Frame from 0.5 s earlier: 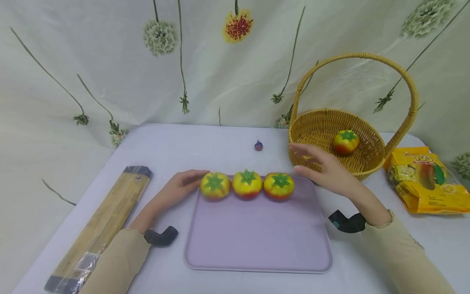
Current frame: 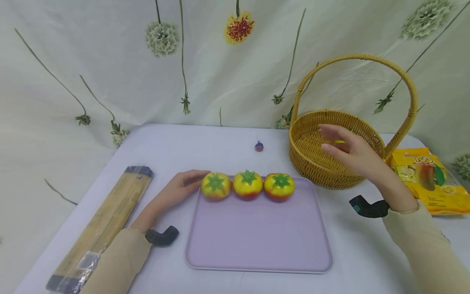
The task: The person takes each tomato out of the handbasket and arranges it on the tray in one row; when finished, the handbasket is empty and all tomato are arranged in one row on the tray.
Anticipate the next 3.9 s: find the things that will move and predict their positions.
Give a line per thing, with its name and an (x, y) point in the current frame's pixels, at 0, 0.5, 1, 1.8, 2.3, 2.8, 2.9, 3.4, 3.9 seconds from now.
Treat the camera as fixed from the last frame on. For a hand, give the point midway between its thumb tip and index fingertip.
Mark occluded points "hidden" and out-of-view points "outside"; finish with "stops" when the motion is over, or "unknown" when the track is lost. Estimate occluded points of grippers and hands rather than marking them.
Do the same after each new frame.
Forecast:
right hand: (310, 137) (322, 125) (327, 110) (330, 116) (335, 121) (335, 125) (336, 127) (333, 133) (332, 135)

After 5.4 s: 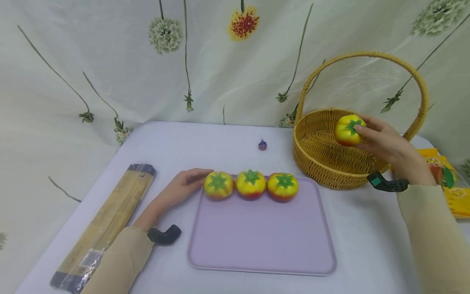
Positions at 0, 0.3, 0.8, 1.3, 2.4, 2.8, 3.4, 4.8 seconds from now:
yellow-red tomato with green top: (350, 131) (344, 133) (328, 149) (320, 167) (317, 197) (314, 196) (313, 193) hidden
right hand: (343, 122) (337, 124) (321, 140) (312, 158) (308, 186) (307, 186) (308, 182) unknown

